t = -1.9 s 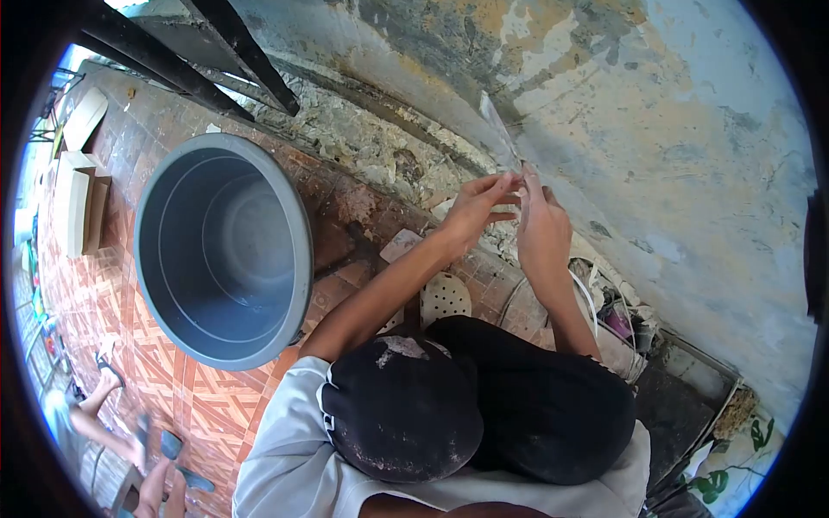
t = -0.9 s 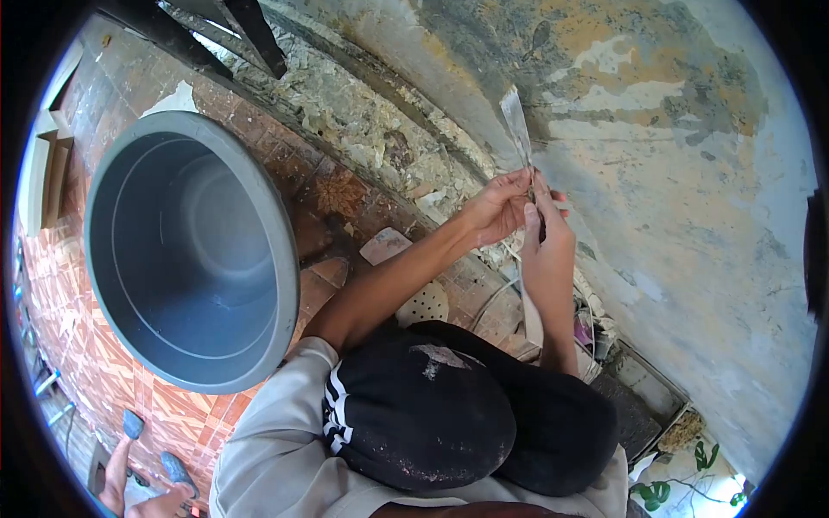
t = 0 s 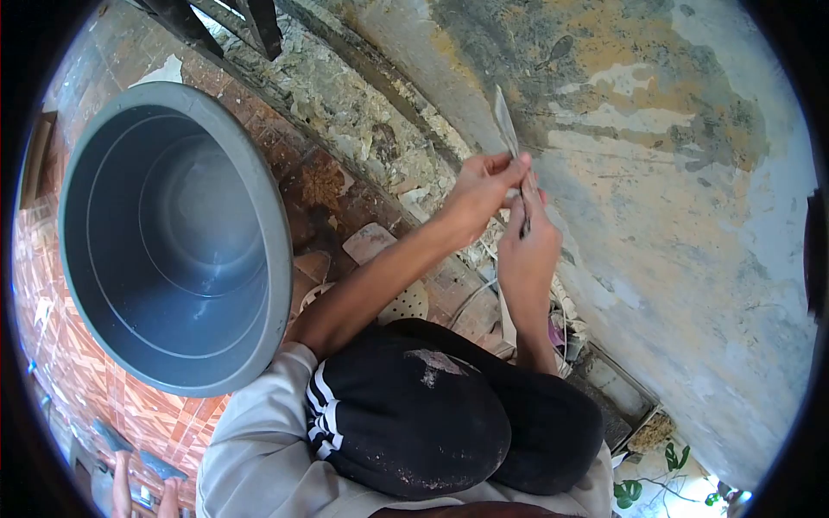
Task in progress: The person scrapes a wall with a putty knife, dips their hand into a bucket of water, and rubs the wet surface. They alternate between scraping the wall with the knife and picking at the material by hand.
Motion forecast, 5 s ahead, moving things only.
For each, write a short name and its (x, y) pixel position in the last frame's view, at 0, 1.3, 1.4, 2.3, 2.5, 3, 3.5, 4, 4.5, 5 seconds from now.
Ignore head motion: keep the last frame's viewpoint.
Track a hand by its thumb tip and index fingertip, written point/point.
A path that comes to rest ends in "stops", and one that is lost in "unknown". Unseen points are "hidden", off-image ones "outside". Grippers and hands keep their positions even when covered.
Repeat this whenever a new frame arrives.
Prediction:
metal putty knife with dark handle: (517, 157) (515, 151) (497, 133) (495, 115) (490, 107) (483, 115) (478, 99) (491, 104) (489, 114) (481, 107)
left hand: (525, 155)/(531, 171) (523, 155)/(519, 165) (511, 144)/(511, 158) (502, 112)/(512, 130) (503, 103)/(514, 127) (487, 97)/(503, 123) (481, 86)/(503, 112) (474, 89)/(499, 111) (472, 86)/(500, 109) (465, 92)/(487, 108)
right hand: (522, 203)/(529, 170) (516, 194)/(523, 158) (513, 190)/(518, 154) (504, 174)/(510, 131) (504, 175)/(508, 133) (493, 152)/(493, 123) (489, 156)/(492, 112) (489, 165)/(498, 124) (482, 162)/(490, 126) (476, 148)/(485, 128)

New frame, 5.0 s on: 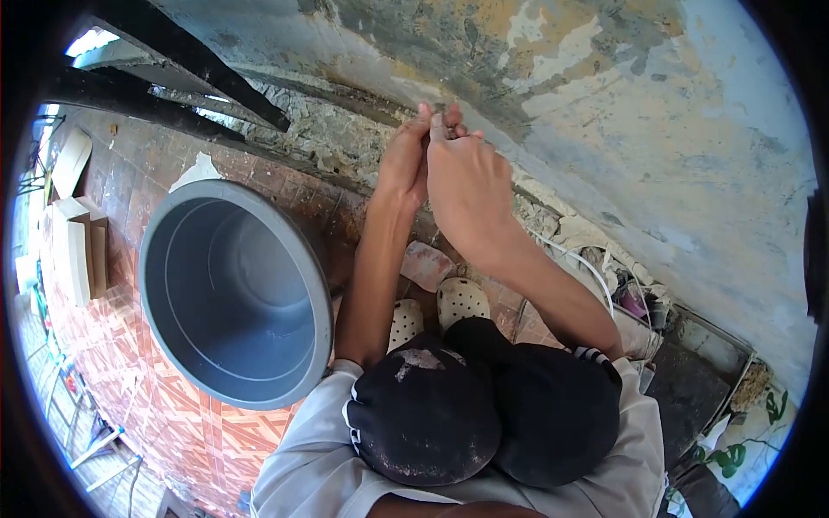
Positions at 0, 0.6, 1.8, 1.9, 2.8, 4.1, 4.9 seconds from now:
metal putty knife with dark handle: (439, 113) (445, 110) (446, 104) (442, 113) (425, 118) (407, 136) (409, 126)
left hand: (423, 106)/(452, 110) (423, 97)/(462, 105) (425, 103)/(460, 111) (426, 100)/(457, 107) (451, 224)/(460, 212) (485, 266)/(487, 247) (446, 255)/(433, 247)
right hand: (442, 149)/(447, 129) (451, 153)/(457, 146) (454, 150)/(457, 125) (447, 148)/(453, 130) (392, 94)/(412, 121) (372, 111)/(405, 135) (377, 95)/(401, 122)

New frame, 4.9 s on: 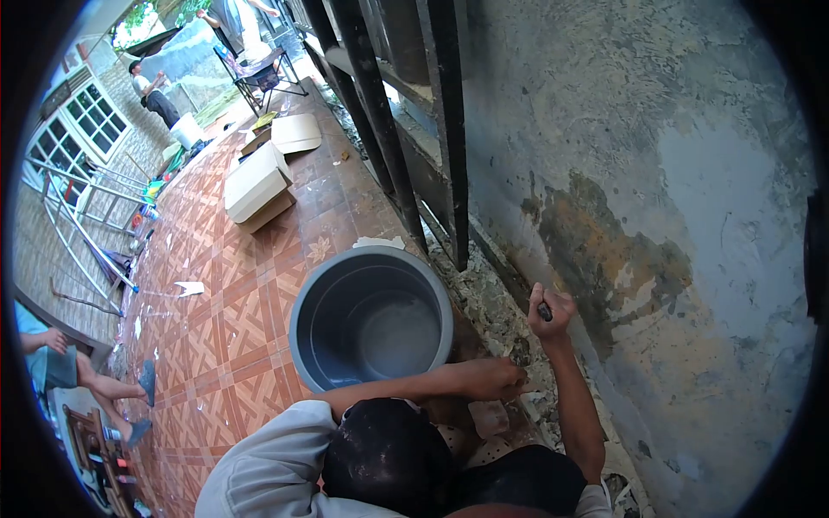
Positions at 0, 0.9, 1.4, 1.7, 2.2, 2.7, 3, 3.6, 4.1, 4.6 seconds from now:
metal putty knife with dark handle: (544, 310) (534, 312) (526, 311) (529, 308) (525, 314) (526, 304) (521, 300) (524, 276) (516, 294) (516, 285)
left hand: (519, 393)/(514, 387) (508, 391)/(505, 385) (500, 393)/(499, 386) (500, 395)/(506, 384) (502, 395)/(505, 385) (503, 395)/(508, 382) (503, 394)/(506, 382) (500, 392)/(497, 384) (503, 393)/(502, 381) (501, 393)/(505, 379)
right hand: (539, 286)/(542, 306) (520, 292)/(529, 310) (509, 292)/(519, 312) (517, 288)/(524, 307) (511, 295)/(521, 314) (510, 280)/(520, 298) (506, 278)/(516, 299) (509, 255)/(513, 267) (502, 267)/(506, 279) (496, 263)/(505, 275)

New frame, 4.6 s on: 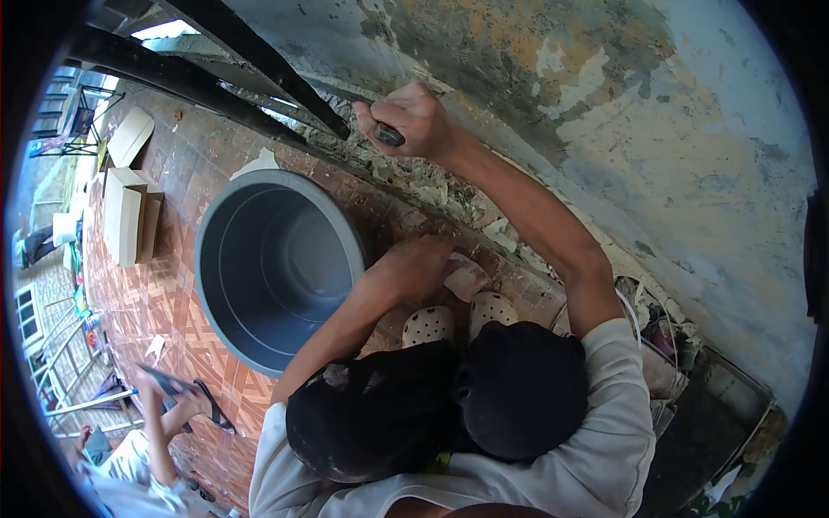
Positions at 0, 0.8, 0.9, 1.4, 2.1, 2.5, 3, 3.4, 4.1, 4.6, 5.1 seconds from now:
metal putty knife with dark handle: (394, 129) (382, 126) (399, 127) (426, 163) (476, 198) (490, 193) (437, 155) (411, 121) (415, 125) (407, 140) (406, 138)
left hand: (454, 263)/(451, 240) (453, 264)/(449, 245) (451, 264)/(447, 247) (409, 266)/(420, 267) (313, 241)/(305, 260) (446, 78)/(457, 80) (379, 182)/(373, 190) (406, 209)/(393, 215) stops
right hand: (350, 118)/(372, 125) (351, 106)/(379, 126) (360, 106)/(382, 119) (393, 146)/(402, 153) (445, 173)/(454, 188) (460, 169)/(465, 190) (398, 134)/(432, 158) (381, 100)/(409, 122) (380, 120)/(407, 138) (369, 106)/(403, 119) (374, 121)/(404, 137)

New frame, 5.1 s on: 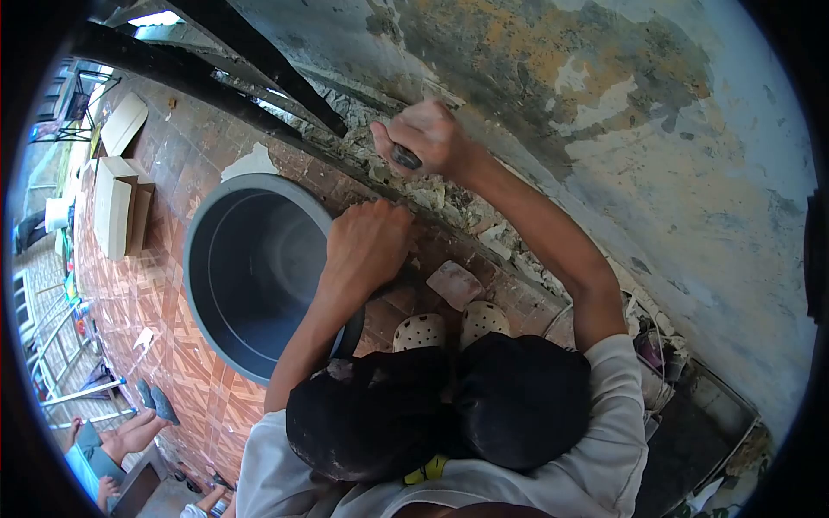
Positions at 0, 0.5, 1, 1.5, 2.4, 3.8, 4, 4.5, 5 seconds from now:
metal putty knife with dark handle: (409, 150) (405, 152) (405, 134) (406, 135) (422, 133) (427, 127) (426, 166) (436, 155) (462, 170)
right hand: (376, 130)/(408, 149) (366, 128)/(398, 147) (371, 110)/(407, 132) (373, 109)/(400, 126) (391, 120)/(402, 130) (409, 115)/(425, 127) (405, 130)/(416, 149) (416, 119)/(428, 144) (435, 132)/(445, 148)

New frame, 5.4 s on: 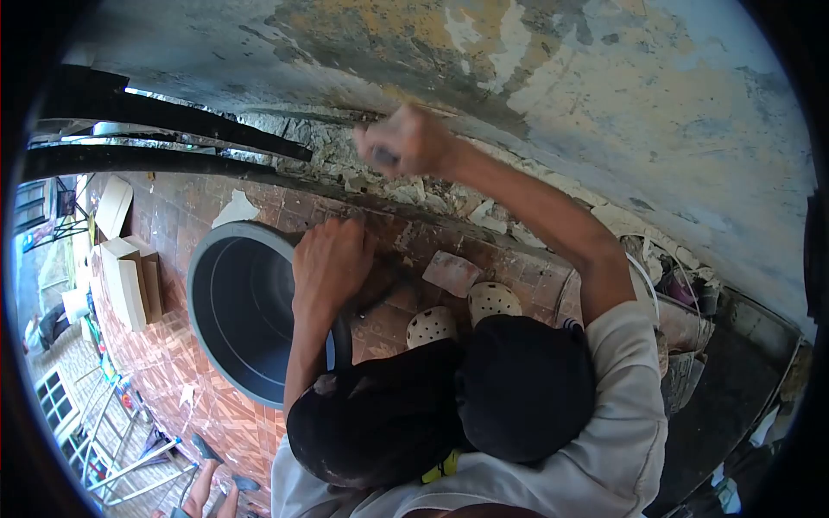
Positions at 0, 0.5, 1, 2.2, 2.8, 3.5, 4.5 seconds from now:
metal putty knife with dark handle: (387, 152) (390, 137) (370, 160) (388, 160) (460, 183) (443, 110) (426, 108)
left hand: (365, 231)/(352, 234) (366, 231)/(352, 238) (364, 235)/(353, 244) (347, 240)/(344, 246) (403, 243)/(404, 238) (448, 107)/(489, 97) (428, 110)/(444, 109)
right hand: (354, 148)/(375, 159) (356, 132)/(386, 147) (334, 139)/(365, 160) (357, 139)/(384, 153) (446, 204)/(442, 180) (499, 141)/(491, 108) (469, 149)/(471, 122)

